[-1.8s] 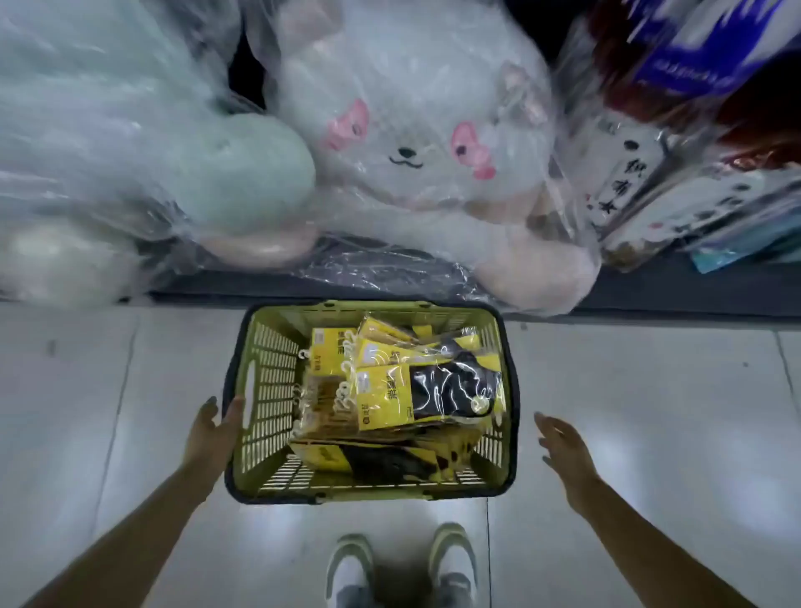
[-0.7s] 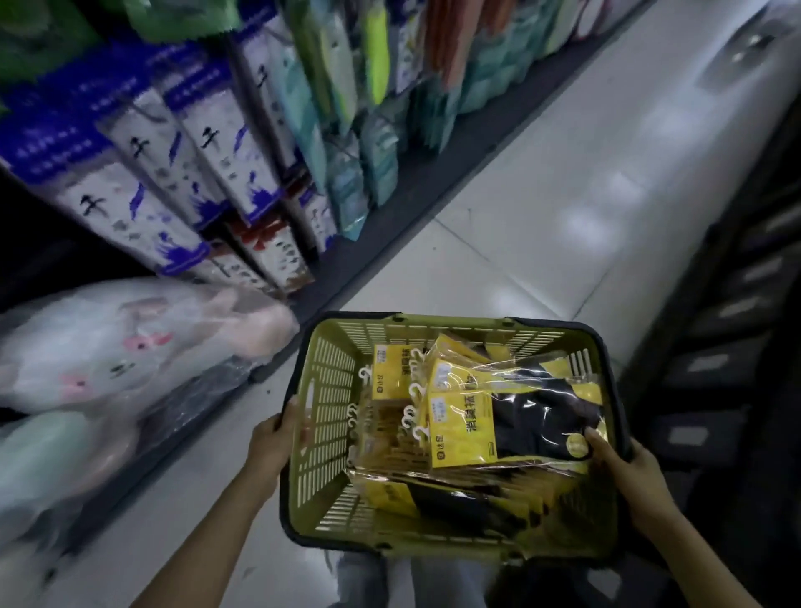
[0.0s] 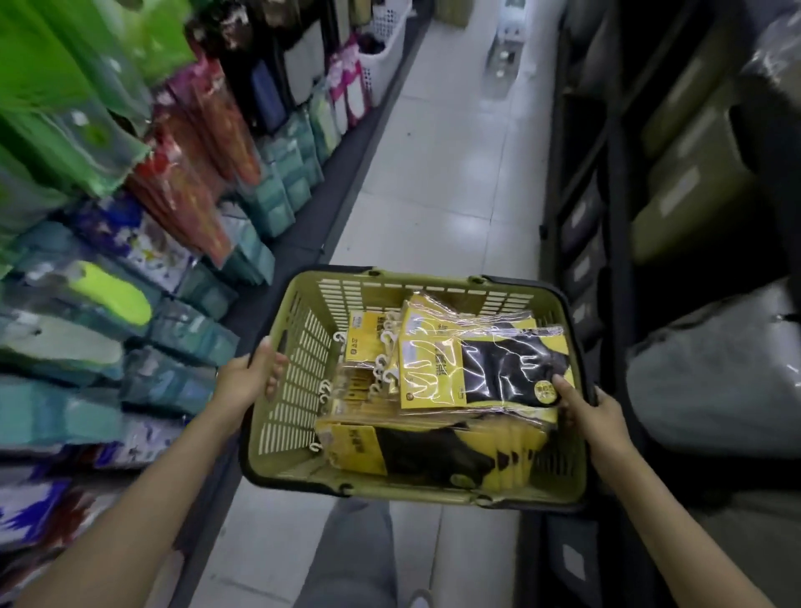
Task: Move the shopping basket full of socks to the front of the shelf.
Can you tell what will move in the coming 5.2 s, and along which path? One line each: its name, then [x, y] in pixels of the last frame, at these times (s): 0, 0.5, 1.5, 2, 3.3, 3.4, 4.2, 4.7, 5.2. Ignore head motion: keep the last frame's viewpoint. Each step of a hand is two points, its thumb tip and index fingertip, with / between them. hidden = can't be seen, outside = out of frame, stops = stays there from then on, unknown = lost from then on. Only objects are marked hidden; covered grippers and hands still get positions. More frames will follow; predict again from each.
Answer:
green shopping basket: [416, 389] [449, 161] outside outside outside outside outside outside [446, 16]
yellow pack of black socks with red logo: [483, 370] [502, 173] outside outside outside outside outside outside [441, 19]
left hand: [271, 337]/[287, 364] [350, 103]/[357, 130] outside outside outside outside outside [434, 1]/[442, 3] [426, 35]/[433, 43]
right hand: [552, 380]/[557, 393] [555, 166]/[562, 192] outside outside outside outside outside outside outside/[441, 12]

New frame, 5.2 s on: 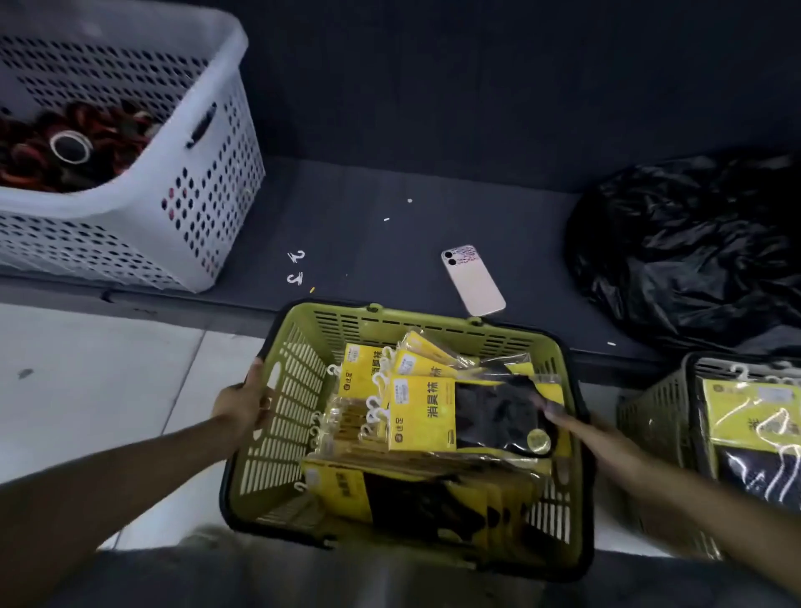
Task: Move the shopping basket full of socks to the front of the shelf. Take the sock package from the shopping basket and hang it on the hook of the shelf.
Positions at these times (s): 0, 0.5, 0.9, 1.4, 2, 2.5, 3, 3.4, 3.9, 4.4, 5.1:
yellow pack of black socks with red logo: [473, 415] [474, 421] [472, 415] [470, 353] [461, 298] [458, 354] [333, 212] outside outside outside outside
yellow pack of white socks with green logo: hidden hidden hidden [449, 383] [395, 319] [404, 372] [199, 210] outside outside outside outside
left hand: [260, 358]/[276, 396] [339, 357]/[323, 343] [409, 412]/[370, 385] [406, 315]/[377, 300] [426, 251]/[403, 212] [438, 329]/[430, 283] [271, 111]/[251, 60] outside outside outside outside
right hand: [543, 415]/[543, 413] [466, 406]/[482, 348] [463, 418]/[471, 354] [455, 345]/[455, 325] [461, 287]/[457, 246] [471, 317]/[468, 298] [372, 116]/[385, 84] outside outside outside outside

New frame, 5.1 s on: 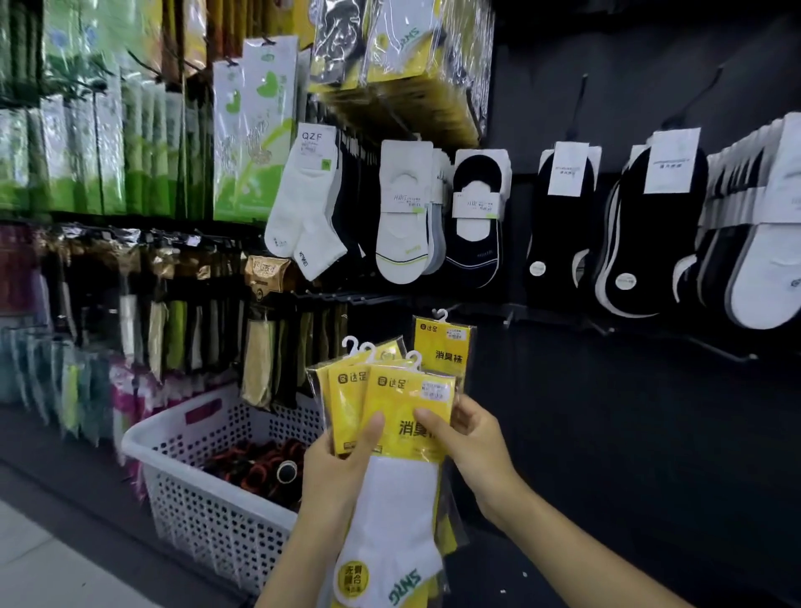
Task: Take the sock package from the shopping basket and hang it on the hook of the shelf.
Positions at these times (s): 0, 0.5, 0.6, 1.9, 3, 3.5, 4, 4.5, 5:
yellow pack of white socks with green logo: [394, 491] [436, 439] [436, 416] [437, 385] [402, 398] hidden hidden hidden hidden
yellow pack of black socks: [344, 420] [338, 467] [325, 462] [363, 452] [454, 406] [441, 394] [445, 384] hidden hidden
yellow pack of dark grey socks: hidden [326, 452] [317, 444] [352, 438] [352, 437] [357, 438] [411, 454] [451, 407] [430, 405]
left hand: [381, 417]/[378, 417] [319, 393]/[305, 435] [306, 384]/[300, 420] [341, 379]/[339, 408] [313, 377]/[312, 422] [317, 379]/[329, 409] [375, 383]/[402, 399] [394, 387]/[414, 379] [388, 385]/[397, 370]
right hand: [416, 412]/[419, 395] [466, 364]/[459, 360] [464, 347]/[458, 346] [469, 370]/[470, 379] [462, 342]/[460, 344] [464, 371]/[467, 372] [426, 396]/[415, 406] [467, 357]/[457, 362] [449, 359]/[439, 367]

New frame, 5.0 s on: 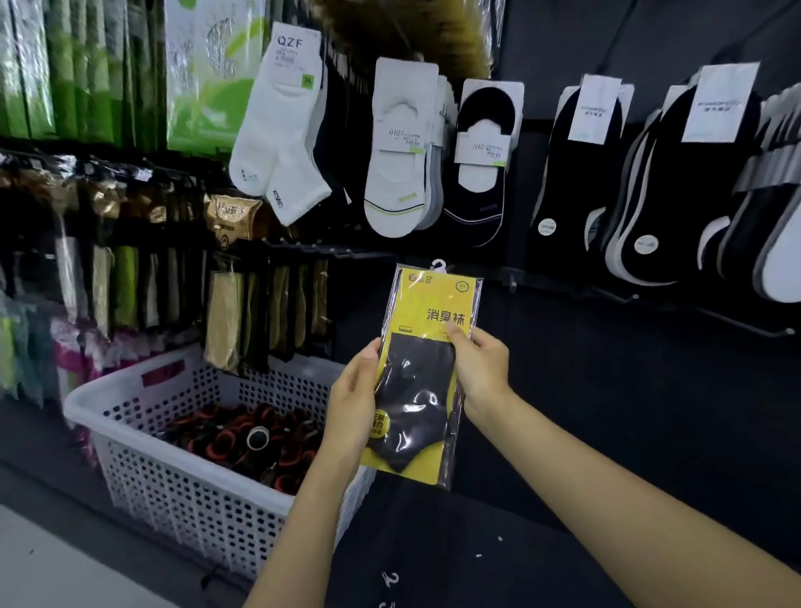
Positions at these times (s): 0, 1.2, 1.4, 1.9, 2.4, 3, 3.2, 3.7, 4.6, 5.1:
yellow pack of dark grey socks: [419, 374] [416, 354] [416, 354] [416, 354] [416, 354] [416, 354] [416, 354] [416, 354] hidden hidden
yellow pack of black socks: hidden hidden hidden hidden outside outside outside [480, 477] [433, 401] [426, 365]
yellow pack of black socks: hidden hidden hidden hidden outside outside outside [518, 482] [324, 418] [318, 376]
yellow pack of black socks: hidden hidden hidden hidden outside outside outside [475, 457] [318, 407] [308, 384]
yellow pack of white socks with red logo: hidden hidden hidden hidden outside outside outside [474, 452] [312, 402] [302, 380]
left hand: [377, 351]/[388, 334] outside outside outside outside outside outside [486, 436]/[465, 395] [309, 346]/[307, 349] [293, 330]/[300, 356]
right hand: [446, 324]/[435, 332] outside outside outside outside outside outside [531, 415]/[554, 385] [469, 320]/[465, 325] [449, 308]/[449, 317]

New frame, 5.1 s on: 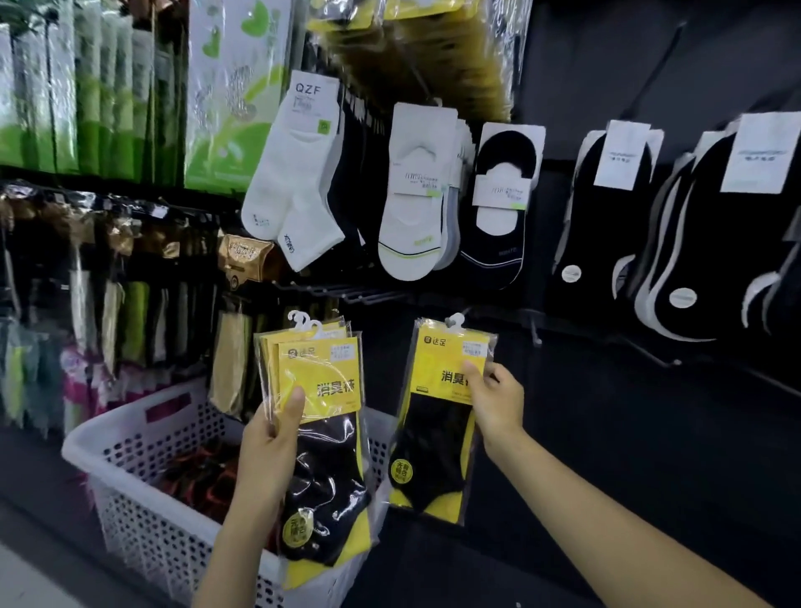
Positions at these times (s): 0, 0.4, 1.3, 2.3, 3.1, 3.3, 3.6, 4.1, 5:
yellow pack of black socks: [441, 421] [458, 383] [470, 363] hidden hidden hidden hidden hidden hidden
yellow pack of black socks: [323, 459] [383, 450] [473, 433] [464, 360] [464, 360] [464, 360] hidden hidden hidden
yellow pack of black socks: [313, 449] [370, 448] [363, 448] [395, 466] [457, 438] [447, 433] [450, 405] [457, 387] hidden
yellow pack of white socks with red logo: [307, 444] [361, 446] [349, 445] [385, 457] [346, 444] [347, 447] [353, 446] [386, 457] [444, 415]
left hand: [299, 389]/[306, 415] [358, 393]/[364, 386] [339, 387]/[343, 417] [383, 396]/[392, 410] [335, 382]/[319, 429] [334, 384]/[314, 432] [337, 385]/[318, 434] [373, 393]/[389, 425] [431, 382]/[440, 367]
right hand: [466, 359]/[466, 369] [490, 373]/[499, 378] [492, 386]/[489, 384] [452, 402]/[441, 409] [485, 378]/[478, 386] [471, 370]/[466, 383] [471, 369]/[469, 377] [440, 399]/[432, 399] [471, 378]/[466, 391]

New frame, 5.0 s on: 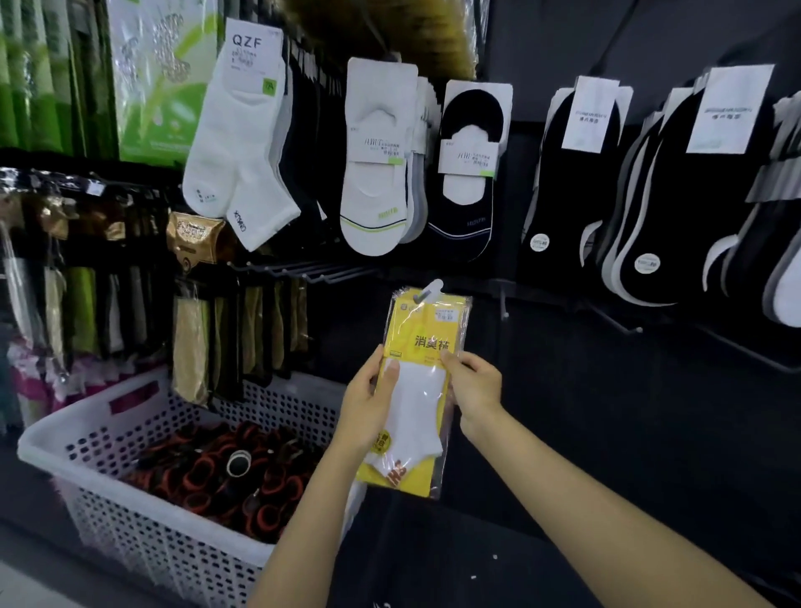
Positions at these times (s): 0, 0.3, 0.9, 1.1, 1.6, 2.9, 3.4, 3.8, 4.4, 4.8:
yellow pack of white socks with red logo: [416, 391] [423, 372] [423, 358] [423, 358] [423, 358] [423, 358] hidden hidden hidden hidden
yellow pack of black socks with blue logo: hidden hidden hidden hidden hidden [480, 492] [436, 424] [418, 415] [423, 369] [438, 354]
yellow pack of white socks with green logo: hidden hidden hidden hidden hidden [419, 476] [345, 438] [306, 433] [337, 450] [379, 464]
yellow pack of dark socks: hidden hidden hidden hidden hidden [404, 480] [334, 428] [296, 424] [319, 431] [341, 405]
left hand: [400, 361]/[409, 345] [407, 353]/[409, 338] outside outside outside [463, 444]/[440, 415] [328, 369]/[331, 406] [284, 368]/[281, 412] [316, 375]/[324, 407] [362, 382]/[366, 377]
right hand: [441, 353]/[437, 366] [442, 352]/[440, 363] outside outside outside [496, 434]/[502, 424] [461, 373]/[461, 371] [437, 364]/[437, 366] [436, 363]/[435, 365] [417, 383]/[419, 399]

